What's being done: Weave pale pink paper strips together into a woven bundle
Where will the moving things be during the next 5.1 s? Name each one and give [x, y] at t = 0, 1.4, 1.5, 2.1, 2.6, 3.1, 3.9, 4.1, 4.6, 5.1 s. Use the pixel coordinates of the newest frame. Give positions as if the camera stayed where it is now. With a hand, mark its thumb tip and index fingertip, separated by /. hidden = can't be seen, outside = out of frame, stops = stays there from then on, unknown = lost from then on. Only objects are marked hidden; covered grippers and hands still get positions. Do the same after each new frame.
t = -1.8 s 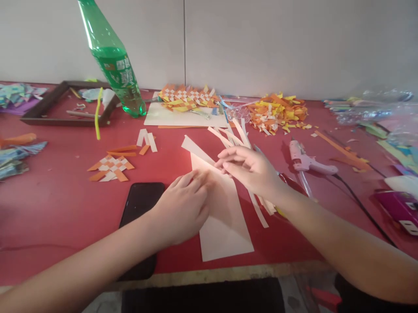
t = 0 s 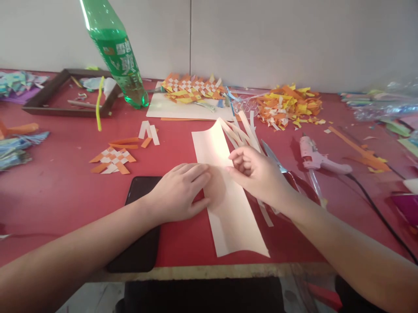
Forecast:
pale pink paper sheet: [225, 187] [213, 184] stops
left hand: [209, 197]/[213, 175] [208, 201]/[208, 175] [210, 205]/[209, 174] [213, 216]/[207, 168] unknown
right hand: [227, 168]/[230, 161] [223, 220]/[209, 197] [222, 220]/[210, 197] [221, 220]/[212, 197] [221, 220]/[210, 196] [223, 211]/[216, 198] [208, 153]/[197, 147] stops

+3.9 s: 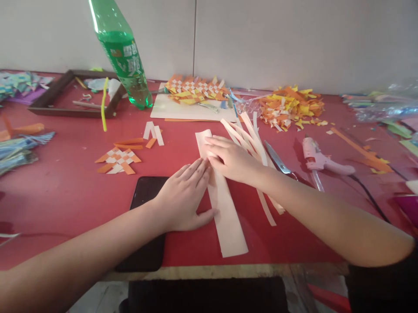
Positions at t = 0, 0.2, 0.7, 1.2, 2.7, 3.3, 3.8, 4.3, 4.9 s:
left hand: [217, 211]/[210, 168] [218, 211]/[210, 167] [217, 211]/[210, 167] [220, 209]/[210, 167] [220, 209]/[210, 170] [211, 191]/[209, 171] [213, 194]/[211, 170] stops
right hand: [212, 154]/[201, 147] [212, 156]/[202, 148] [212, 155]/[203, 147] [212, 156]/[203, 147] [214, 139]/[211, 130] [229, 226]/[219, 196] [228, 226]/[218, 196] [226, 175]/[214, 164] [242, 176]/[221, 164]

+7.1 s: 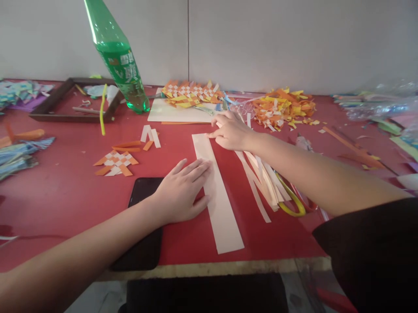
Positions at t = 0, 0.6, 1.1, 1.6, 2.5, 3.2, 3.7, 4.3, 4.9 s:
pale pink paper sheet: [216, 187] [216, 187] [215, 209] [242, 222] [244, 233] [228, 208] [215, 190] [202, 170] [194, 163]
left hand: [208, 195]/[212, 169] [207, 195]/[213, 170] [203, 174]/[203, 149] [213, 158]/[204, 159] [214, 174]/[211, 178] [188, 144]/[185, 149] [216, 174]/[216, 172] [212, 168]/[213, 166] [198, 150]/[196, 155]
right hand: [213, 135]/[208, 139] [205, 133]/[205, 131] [203, 146]/[205, 144] [215, 154]/[215, 156] [214, 171]/[217, 174] [216, 175]/[218, 178] [218, 172]/[220, 175] [218, 170]/[220, 173] [215, 174]/[217, 176]

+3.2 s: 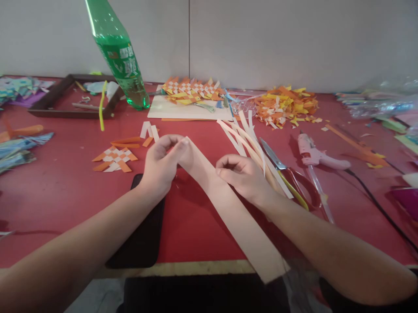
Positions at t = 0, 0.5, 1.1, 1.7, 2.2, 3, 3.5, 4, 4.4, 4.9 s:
pale pink paper sheet: [229, 204] [215, 186] [203, 166] [194, 158] [183, 153] [227, 204] [237, 211] [235, 223] [235, 231] [235, 228]
left hand: [188, 140]/[185, 145] [217, 169]/[217, 169] [212, 164]/[214, 162] [198, 145]/[195, 150] [177, 132]/[175, 132] [209, 157]/[206, 151] [212, 164]/[203, 140] [213, 160]/[207, 165] [214, 165]/[212, 171] [216, 166]/[212, 171]
right hand: [216, 171]/[218, 174] [219, 168]/[220, 171] [218, 166]/[220, 169] [216, 170]/[218, 172] [221, 174]/[224, 176] [213, 183]/[223, 189] [221, 153]/[213, 153] [219, 162]/[220, 158] [215, 165]/[222, 165] [215, 167]/[218, 166]

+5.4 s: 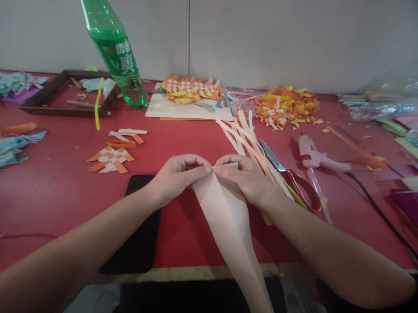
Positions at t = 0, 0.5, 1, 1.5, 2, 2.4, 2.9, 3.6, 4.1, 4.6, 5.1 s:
pale pink paper sheet: [233, 233] [231, 231] [228, 226] [227, 225] [224, 223] [222, 223] [217, 215] [218, 210] [214, 191] [216, 190] [213, 176]
left hand: [213, 167]/[211, 173] [210, 162]/[205, 170] [207, 156]/[205, 156] [206, 156]/[196, 164] [205, 153]/[208, 155] [204, 155]/[206, 154] [203, 153]/[207, 156] [200, 149]/[202, 153] [205, 154]/[205, 155] [198, 148]/[199, 152] [205, 157]/[207, 158]
right hand: [214, 168]/[216, 169] [216, 164]/[220, 171] [220, 157]/[217, 157] [220, 156]/[218, 158] [220, 156]/[220, 157] [220, 155]/[218, 155] [220, 155]/[221, 155] [222, 153]/[224, 160] [220, 156]/[222, 165] [224, 152]/[226, 161] [226, 150]/[222, 159]

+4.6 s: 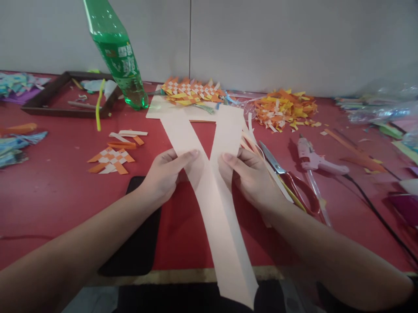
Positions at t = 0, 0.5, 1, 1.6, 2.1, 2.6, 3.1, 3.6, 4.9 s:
pale pink paper sheet: [216, 191] [213, 178] [214, 177] [215, 170] [217, 168] [213, 164] [213, 163] [212, 164] [214, 157]
left hand: [198, 150]/[199, 154] [205, 159]/[207, 160] [201, 154]/[202, 159] [207, 163]/[207, 162] [214, 171]/[214, 174] [211, 165]/[209, 167] [213, 172]/[212, 178] [208, 166]/[206, 181] [220, 174]/[211, 186]
right hand: [224, 154]/[225, 162] [225, 152]/[222, 161] [223, 155]/[222, 157] [221, 159]/[220, 161] [227, 152]/[226, 161] [221, 161]/[218, 159] [222, 160]/[217, 161] [224, 158]/[219, 158] [229, 152]/[222, 149]

